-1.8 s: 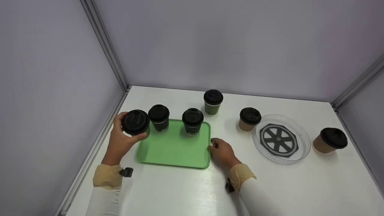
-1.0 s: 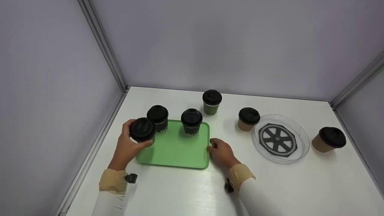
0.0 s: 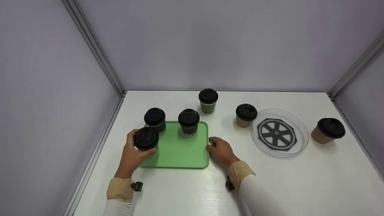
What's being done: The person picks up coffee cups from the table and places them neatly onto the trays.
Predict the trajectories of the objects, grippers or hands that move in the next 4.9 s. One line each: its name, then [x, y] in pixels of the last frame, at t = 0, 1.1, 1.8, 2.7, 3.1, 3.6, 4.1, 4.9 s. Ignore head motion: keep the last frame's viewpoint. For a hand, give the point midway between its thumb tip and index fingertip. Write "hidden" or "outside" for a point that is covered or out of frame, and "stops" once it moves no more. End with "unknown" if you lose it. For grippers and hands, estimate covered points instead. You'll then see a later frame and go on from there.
left hand: [149, 138] [152, 142] [153, 141] [148, 143] [135, 145] stops

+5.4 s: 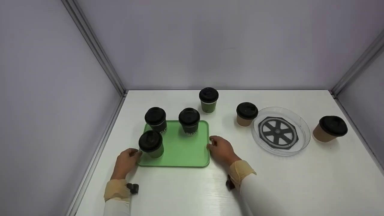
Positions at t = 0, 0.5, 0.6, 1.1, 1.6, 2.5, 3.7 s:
right hand: [209, 139] [209, 139] [210, 139] [215, 136] [220, 129] [219, 110] [216, 95]

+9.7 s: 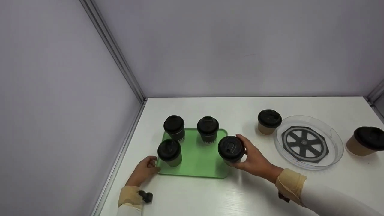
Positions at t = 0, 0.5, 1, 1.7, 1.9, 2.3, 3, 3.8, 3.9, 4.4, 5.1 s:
green paper cup with black lid: [231, 150] [222, 156] [213, 158] [207, 155] stops
right hand: [232, 148] [223, 154] [215, 155] [208, 151] [208, 150] [208, 152] [208, 153] [215, 151] [217, 151] [228, 149] [249, 144]

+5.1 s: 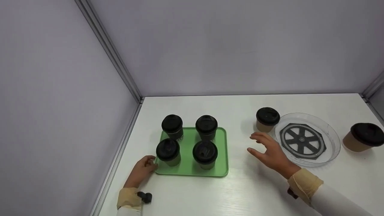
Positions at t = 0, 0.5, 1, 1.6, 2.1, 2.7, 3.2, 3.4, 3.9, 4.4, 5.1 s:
left hand: [158, 159] [157, 159] [151, 155] [148, 143] [160, 131] [180, 119] [203, 112] [215, 111] [236, 110] [250, 109] [259, 107]
right hand: [248, 143] [264, 138] [282, 136] [303, 139] [324, 141] [337, 146] [346, 148] [347, 149] [345, 149] [343, 150] [340, 151]

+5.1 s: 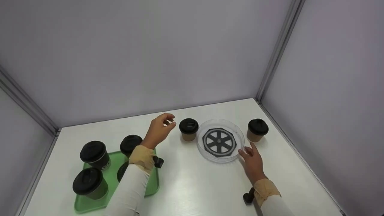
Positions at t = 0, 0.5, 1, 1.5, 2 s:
left hand: [176, 120] [184, 120] [187, 120] [188, 123] [190, 124]

